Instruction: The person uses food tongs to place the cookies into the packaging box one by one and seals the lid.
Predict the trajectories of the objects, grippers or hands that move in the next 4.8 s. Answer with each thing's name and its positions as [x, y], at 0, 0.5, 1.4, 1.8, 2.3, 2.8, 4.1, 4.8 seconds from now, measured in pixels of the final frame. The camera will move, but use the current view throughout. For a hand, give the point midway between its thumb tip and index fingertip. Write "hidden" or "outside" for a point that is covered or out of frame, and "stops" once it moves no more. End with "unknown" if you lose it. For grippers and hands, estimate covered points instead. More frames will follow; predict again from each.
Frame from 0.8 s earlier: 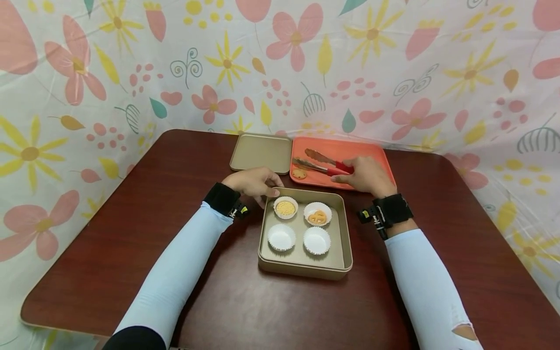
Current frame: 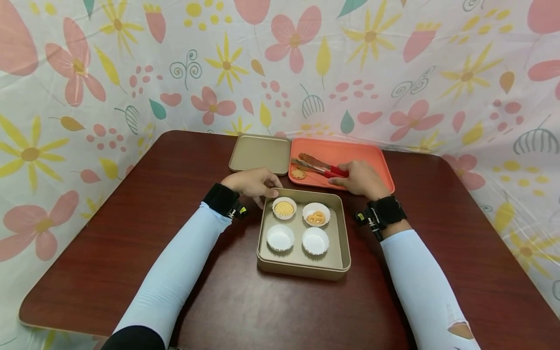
metal tongs with red handles: [327, 169] [326, 170] [329, 166] [336, 161] [349, 153] [370, 157] [385, 209] [372, 223]
smiley-face cookie: [301, 162] [299, 161] [300, 156] [301, 152] [309, 140] [323, 143] [323, 206] [315, 223]
right hand: [340, 175] [339, 175] [343, 173] [351, 173] [367, 163] [392, 166] [412, 216] [397, 228]

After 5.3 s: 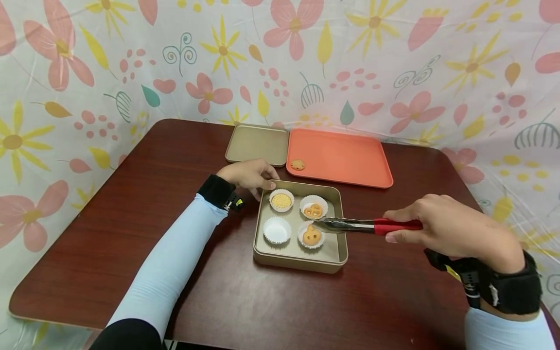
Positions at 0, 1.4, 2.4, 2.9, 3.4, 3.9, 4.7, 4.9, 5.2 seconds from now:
metal tongs with red handles: [368, 226] [339, 151] [327, 168] [325, 169] [323, 170] [325, 169] [344, 154] stops
brown chocolate chip cookie: [298, 165] [298, 165] [298, 165] [298, 165] [298, 167] [305, 158] [319, 137] [320, 132] [317, 133]
right hand: [394, 230] [357, 167] [344, 184] [341, 185] [342, 184] [345, 183] [364, 173] [369, 171] [373, 176]

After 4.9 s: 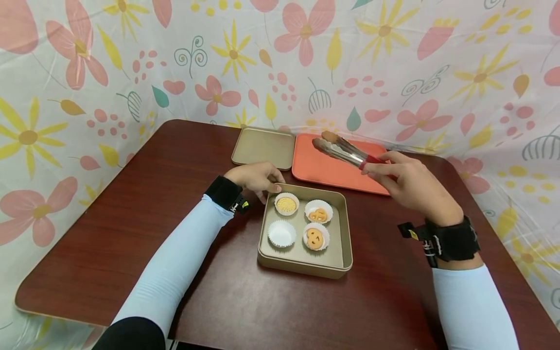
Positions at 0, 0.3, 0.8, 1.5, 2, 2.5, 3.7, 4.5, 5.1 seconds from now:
metal tongs with red handles: [354, 156] [356, 159] [353, 173] [345, 202] [333, 219] [335, 219] [340, 178] [352, 141] [373, 131]
brown chocolate chip cookie: [329, 137] [326, 138] [316, 154] [304, 187] [279, 231] stops
right hand: [377, 177] [381, 181] [379, 196] [372, 220] [361, 234] [361, 234] [362, 201] [371, 166] [386, 145]

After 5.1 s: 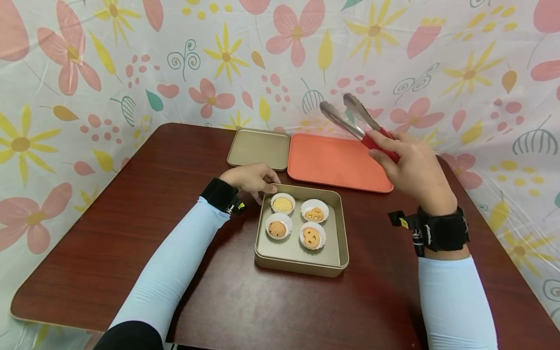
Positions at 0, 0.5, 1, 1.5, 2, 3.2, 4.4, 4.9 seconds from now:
metal tongs with red handles: [364, 130] [369, 132] [384, 135] [404, 141] [404, 153] [391, 171] [407, 191] [407, 191]
right hand: [377, 144] [389, 142] [402, 141] [418, 141] [419, 152] [407, 177] [410, 183] [416, 167]

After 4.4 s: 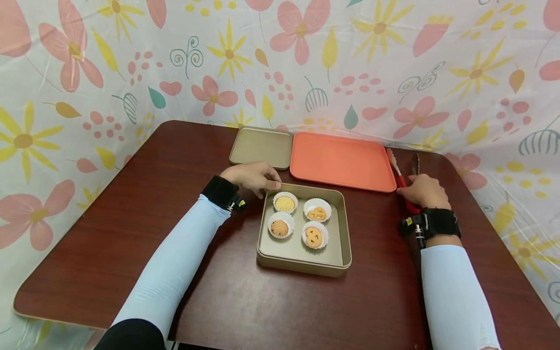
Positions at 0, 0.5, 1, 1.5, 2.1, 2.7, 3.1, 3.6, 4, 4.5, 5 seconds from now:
square gold tin lid: [262, 148] [262, 148] [262, 148] [262, 148] [263, 149] [257, 149] [256, 150] [255, 151] [255, 149] [259, 135] [274, 125]
left hand: [288, 188] [268, 160] [240, 145] [245, 150] [243, 164] [230, 152] [229, 143] [233, 148] [234, 150] [238, 138] [249, 127]
right hand: [414, 183] [420, 167] [410, 153] [392, 143] [383, 143] [381, 144] [378, 146] [379, 148] [376, 150] [379, 148] [385, 143]

